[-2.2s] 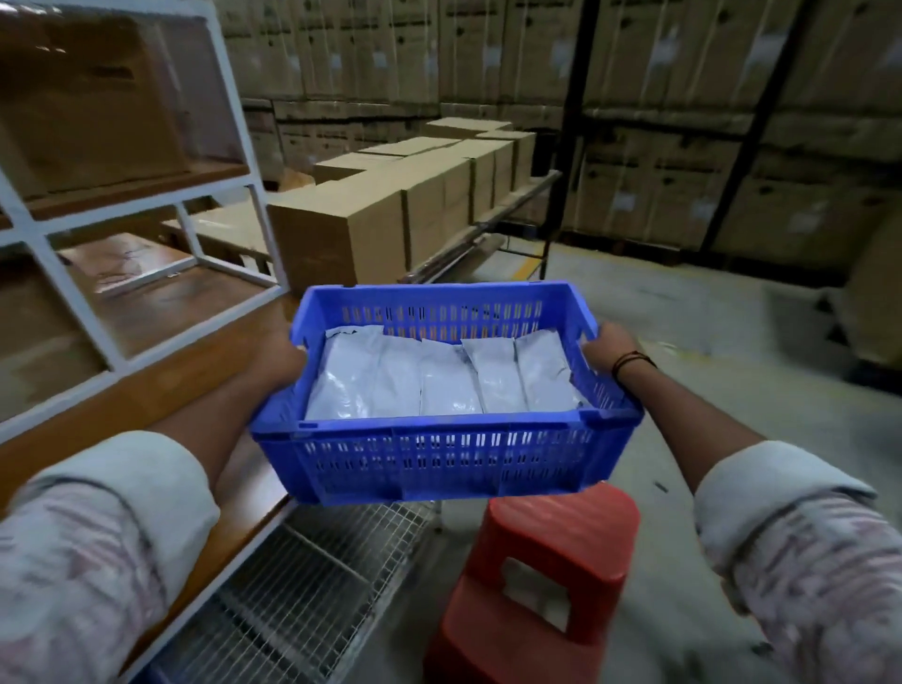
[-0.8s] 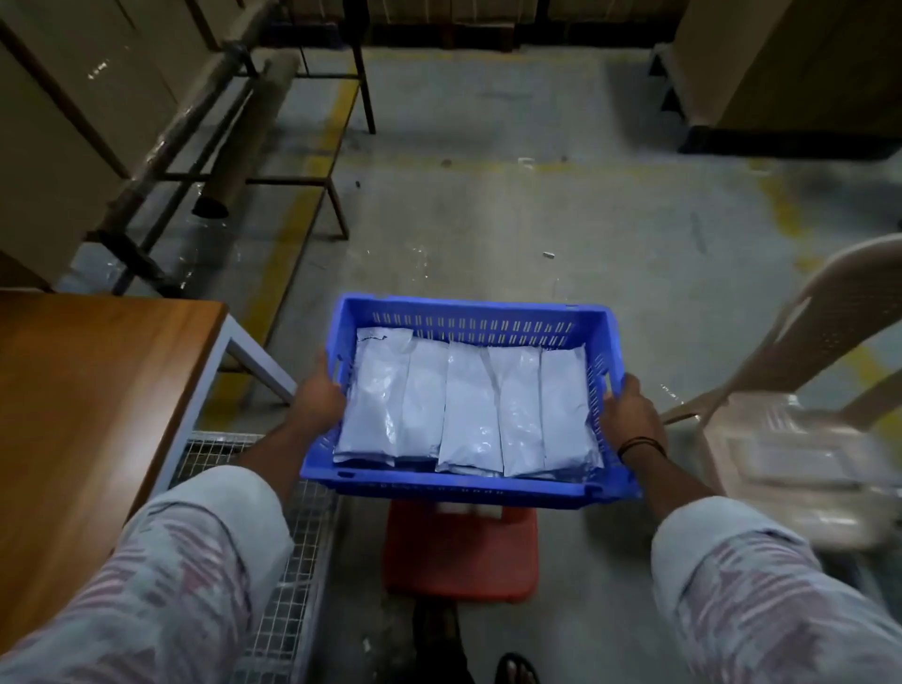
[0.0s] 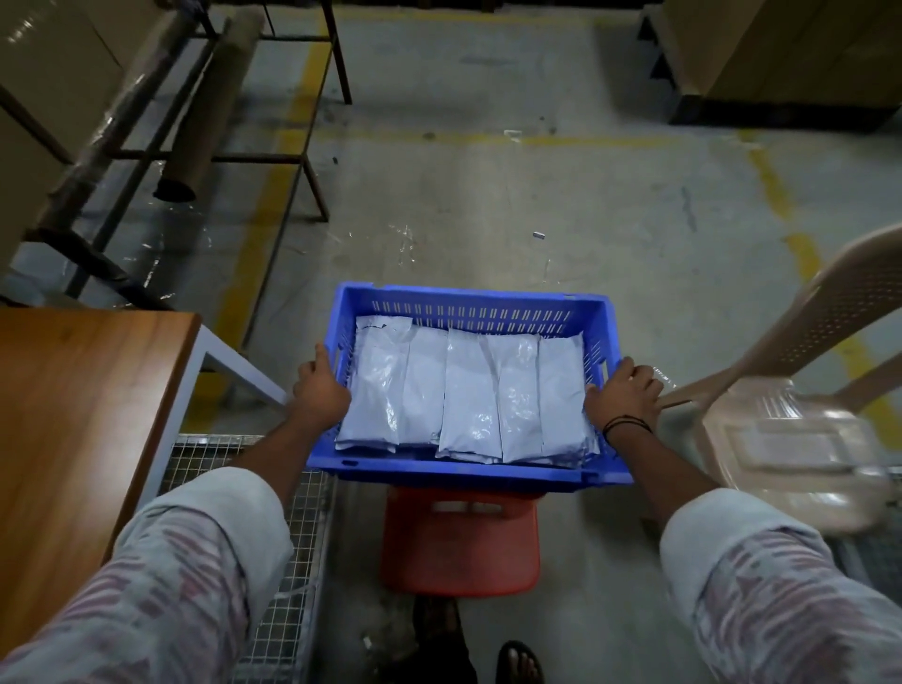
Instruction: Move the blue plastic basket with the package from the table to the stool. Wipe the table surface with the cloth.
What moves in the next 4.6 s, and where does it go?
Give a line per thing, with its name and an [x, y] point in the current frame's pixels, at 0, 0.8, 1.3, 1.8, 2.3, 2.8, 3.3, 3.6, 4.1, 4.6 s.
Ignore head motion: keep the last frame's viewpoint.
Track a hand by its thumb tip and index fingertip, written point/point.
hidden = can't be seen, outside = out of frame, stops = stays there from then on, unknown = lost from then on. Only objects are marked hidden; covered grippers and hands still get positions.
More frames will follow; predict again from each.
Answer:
blue plastic basket with white packages: [469, 388] [554, 531] outside hidden hidden hidden hidden hidden hidden hidden
left hand: [346, 391]/[318, 342] outside outside unknown
right hand: [594, 391]/[623, 373] [372, 610]/[360, 538] outside unknown

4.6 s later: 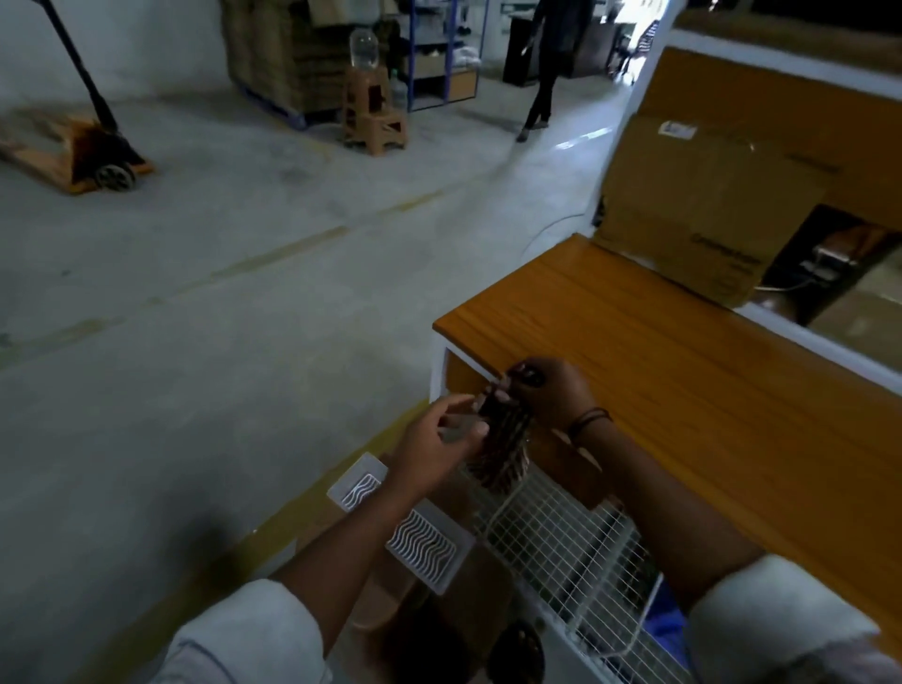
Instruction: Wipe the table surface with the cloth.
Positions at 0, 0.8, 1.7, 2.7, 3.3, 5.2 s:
red and white checkered cloth: [502, 427] [631, 359] [623, 360] [570, 331] [560, 323] [565, 262]
left hand: [485, 424]/[473, 400] [591, 377]/[587, 363] [551, 350]/[530, 320] [551, 337]/[526, 305] [552, 333]/[523, 301] [556, 332]/[559, 289]
right hand: [510, 383]/[512, 383] [638, 347]/[657, 359] [610, 349]/[605, 331] [568, 323]/[558, 303] [552, 310]/[540, 294] [558, 249]/[556, 240]

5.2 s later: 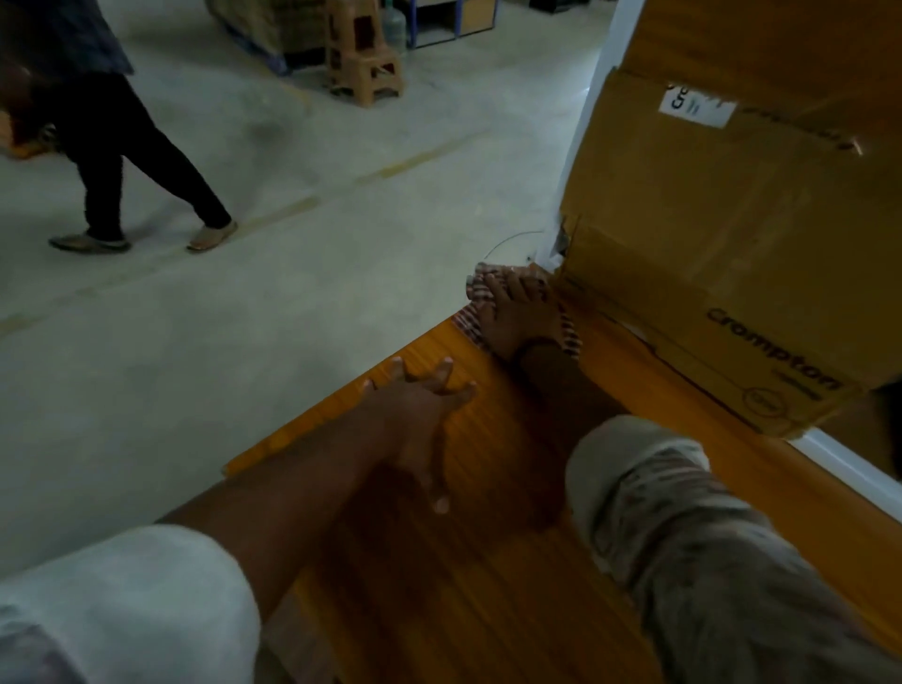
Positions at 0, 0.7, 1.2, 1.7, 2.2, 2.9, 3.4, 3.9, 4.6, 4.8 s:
red and white checkered cloth: [513, 310] [576, 359] [548, 380] [565, 492] [516, 608] [630, 631] [710, 471] [805, 521] [850, 668] [808, 662]
left hand: [441, 490]/[472, 387] [446, 505]/[476, 380] [450, 512]/[478, 380] [449, 521]/[478, 383] [444, 519]/[476, 388] [459, 520]/[498, 396] [558, 562]/[629, 445] [562, 563]/[639, 448] [558, 567]/[632, 453] [560, 576]/[631, 456]
right hand: [486, 305]/[494, 281] [543, 345]/[557, 318] [513, 377]/[525, 339] [529, 487]/[542, 434] [469, 604]/[493, 531] [578, 607]/[606, 541] [669, 449]/[693, 414] [764, 496]/[774, 453] [803, 639]/[821, 580] [753, 625]/[785, 574]

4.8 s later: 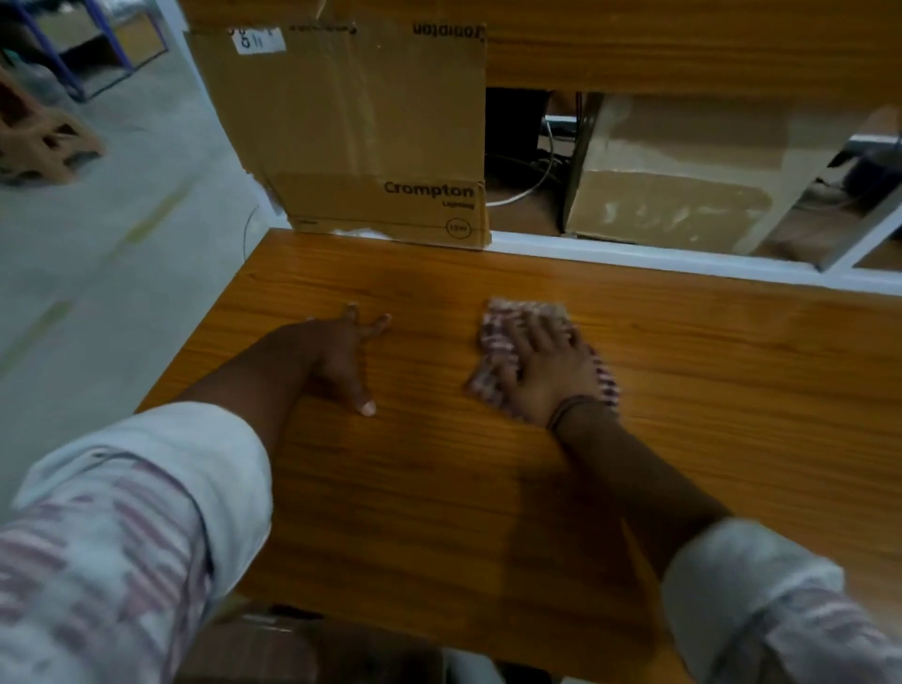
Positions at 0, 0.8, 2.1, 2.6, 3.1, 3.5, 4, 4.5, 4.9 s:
red and white checkered cloth: [538, 360] [544, 533] [757, 316] [675, 355] [760, 388] [752, 492] [846, 630] outside [762, 327]
left hand: [372, 414]/[391, 313] [381, 414]/[388, 321] [569, 443]/[566, 336] [564, 445]/[566, 340] [577, 454]/[565, 342] [557, 446]/[559, 342] [571, 453]/[575, 347] [728, 482]/[720, 366] [738, 483]/[726, 365]
right hand: [499, 360]/[511, 323] [498, 546]/[500, 477] [723, 307]/[718, 280] [647, 359]/[639, 324] [721, 383]/[725, 345] [712, 496]/[702, 437] [780, 622]/[774, 536] [873, 451]/[876, 402] [734, 326]/[726, 292]

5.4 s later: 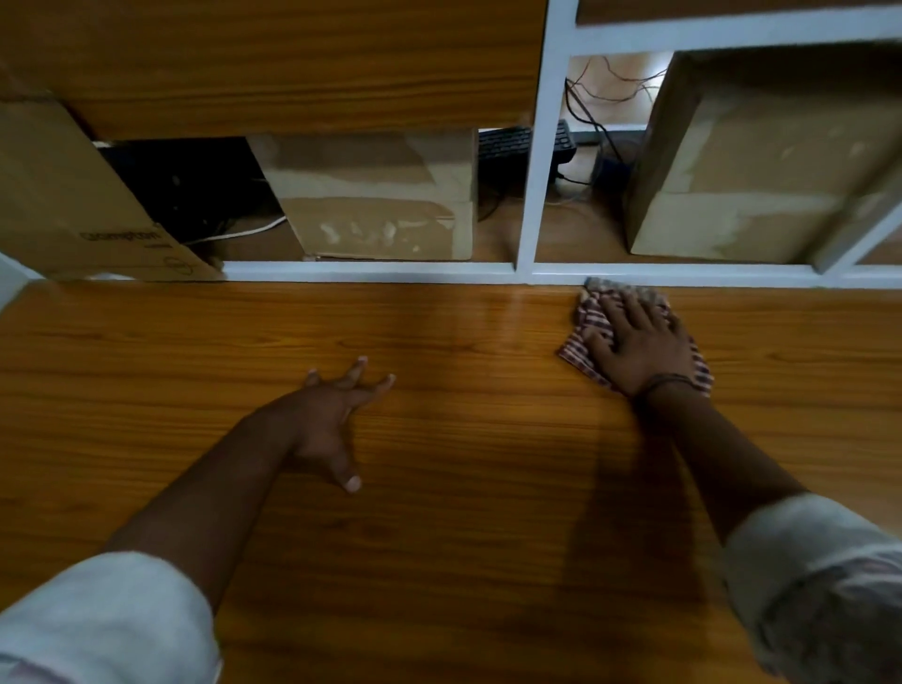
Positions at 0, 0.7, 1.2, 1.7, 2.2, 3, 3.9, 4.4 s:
red and white checkered cloth: [631, 336] [598, 340] [487, 562] [495, 655] [647, 605] [577, 336] [662, 424] [732, 427]
left hand: [356, 488]/[391, 375] [359, 488]/[394, 373] [358, 499]/[396, 377] [352, 496]/[387, 380] [525, 532]/[540, 421] [559, 504]/[576, 389] [563, 512]/[580, 396] [566, 517]/[587, 395]
right hand: [590, 328]/[610, 298] [556, 335]/[572, 303] [447, 592]/[444, 518] [436, 668]/[452, 578] [590, 585]/[620, 516] [542, 341]/[544, 305] [631, 440]/[613, 390] [692, 427]/[690, 382]

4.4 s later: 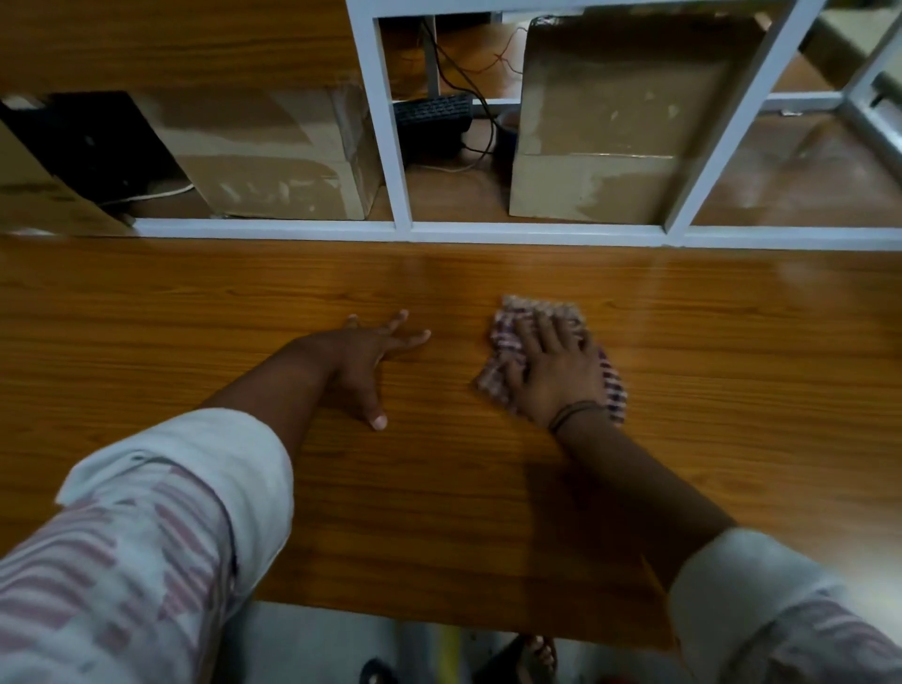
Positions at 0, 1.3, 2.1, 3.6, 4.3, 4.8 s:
red and white checkered cloth: [548, 360] [691, 500] [600, 299] [681, 419] [723, 521] [874, 569]
left hand: [383, 430]/[428, 332] [483, 475]/[474, 383] [597, 427]/[576, 334] [584, 428]/[581, 329] [597, 442]/[577, 336] [624, 468]/[617, 370]
right hand: [508, 357]/[523, 323] [640, 474]/[663, 424] [568, 294]/[575, 264] [643, 426]/[635, 379] [670, 517]/[673, 455] [814, 537]/[840, 482]

